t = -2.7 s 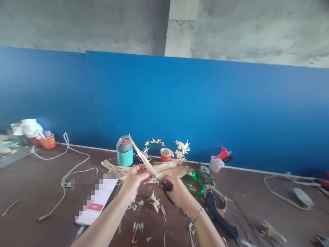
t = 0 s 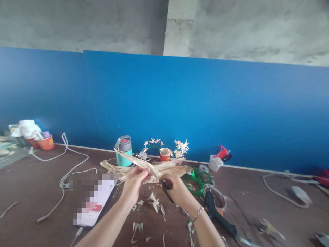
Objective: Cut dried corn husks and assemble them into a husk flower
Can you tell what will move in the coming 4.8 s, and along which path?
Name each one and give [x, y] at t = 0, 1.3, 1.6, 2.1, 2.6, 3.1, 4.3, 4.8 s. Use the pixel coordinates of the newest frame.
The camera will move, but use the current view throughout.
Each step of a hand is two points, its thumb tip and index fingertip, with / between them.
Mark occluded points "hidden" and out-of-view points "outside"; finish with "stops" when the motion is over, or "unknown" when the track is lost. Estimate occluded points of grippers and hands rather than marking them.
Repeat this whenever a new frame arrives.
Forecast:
black-handled scissors: [164, 187] [165, 186] [174, 189] [173, 173] [172, 179] [165, 186] hidden [165, 186]
narrow dried corn husk strip: [140, 163] [138, 166] [136, 166] [143, 171] [137, 165] [133, 161] stops
left hand: [150, 170]/[148, 172] [152, 172]/[150, 174] [148, 169]/[145, 170] [154, 174]/[152, 174] [149, 171]/[146, 172] [144, 166]/[142, 168] [148, 168]/[146, 171] [148, 168]/[146, 170]
right hand: [162, 189]/[159, 185] [161, 189]/[160, 185] [164, 189]/[165, 182] [165, 176]/[168, 170] [167, 182]/[168, 176] [160, 192]/[161, 190] unknown

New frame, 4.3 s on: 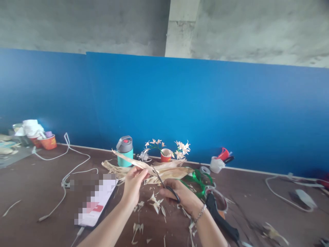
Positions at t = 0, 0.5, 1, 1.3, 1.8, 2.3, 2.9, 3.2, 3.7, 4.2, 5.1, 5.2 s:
narrow dried corn husk strip: [135, 163] [136, 162] [138, 161] [139, 159] [140, 158] [140, 159] [142, 158] [143, 158] [144, 159] [139, 158] stops

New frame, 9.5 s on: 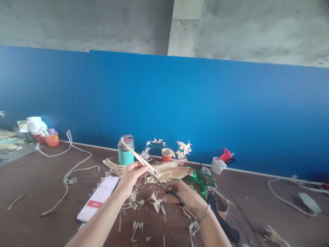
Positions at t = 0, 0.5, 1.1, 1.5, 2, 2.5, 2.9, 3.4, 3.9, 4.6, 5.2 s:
narrow dried corn husk strip: [140, 158] [138, 159] [137, 161] [136, 162] [136, 162] [136, 164] [135, 167] [136, 159] [141, 160] [144, 161] [145, 163]
left hand: [149, 167]/[149, 168] [148, 167]/[148, 170] [149, 167]/[147, 173] [150, 168]/[148, 174] [151, 169]/[149, 173] [152, 170]/[151, 175] [153, 171]/[152, 174] [145, 165]/[143, 167] [147, 167]/[147, 166] [149, 170]/[149, 169] [153, 174]/[152, 170]
right hand: [161, 201]/[165, 197] [161, 199]/[165, 195] [161, 197]/[165, 193] [160, 197]/[164, 192] [160, 197]/[164, 192] [160, 195]/[163, 190] [159, 194]/[163, 189] [167, 200]/[169, 197] [168, 200]/[170, 197] [166, 202]/[169, 200] [167, 204]/[170, 201]

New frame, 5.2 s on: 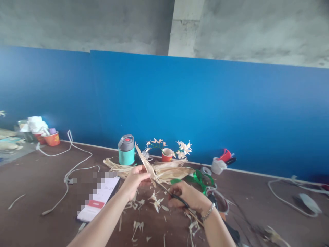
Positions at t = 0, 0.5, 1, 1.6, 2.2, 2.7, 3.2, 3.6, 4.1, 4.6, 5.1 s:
black-handled scissors: [172, 194] [173, 195] [174, 195] [174, 197] [174, 192] [173, 190] [162, 182] [162, 182] [147, 201] [148, 197] [148, 195]
narrow dried corn husk strip: [145, 163] [146, 165] [146, 164] [145, 165] [149, 161] [141, 163] [140, 170] [138, 177] [127, 176] [129, 178] [129, 178]
left hand: [153, 174]/[152, 170] [154, 178]/[153, 172] [154, 177]/[152, 171] [153, 177]/[151, 171] [150, 172]/[151, 171] [144, 174]/[143, 175] [148, 181]/[148, 180] [151, 183]/[151, 184] [137, 174]/[137, 176] [141, 178]/[140, 178] [142, 178]/[142, 177]
right hand: [167, 204]/[170, 201] [169, 206]/[171, 202] [170, 206]/[171, 202] [171, 207]/[172, 197] [172, 193]/[175, 192] [172, 193]/[176, 189] [155, 188]/[158, 181] [155, 184]/[159, 178] [136, 210]/[141, 204] [138, 200]/[140, 196] [139, 195]/[143, 197]

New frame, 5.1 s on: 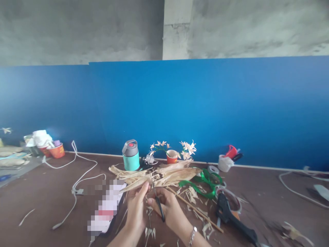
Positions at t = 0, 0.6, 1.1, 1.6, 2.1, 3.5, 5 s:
black-handled scissors: [157, 200] [160, 203] [171, 187] [171, 187] [171, 187] [179, 178] [179, 179]
narrow dried corn husk strip: [136, 184] [135, 181] [133, 175] hidden hidden hidden hidden
wide dried corn husk: hidden hidden hidden hidden hidden [167, 168] [159, 168]
left hand: [150, 183]/[149, 182] [146, 180]/[143, 179] [146, 178]/[145, 188] [125, 170]/[128, 170] [124, 172]/[129, 171] [155, 177]/[158, 177] [161, 174]/[162, 173]
right hand: [148, 200]/[152, 202] [149, 202]/[155, 200] [162, 189]/[167, 186] [162, 189]/[167, 187] [162, 189]/[166, 187] [172, 175]/[172, 174] [169, 181]/[173, 173]

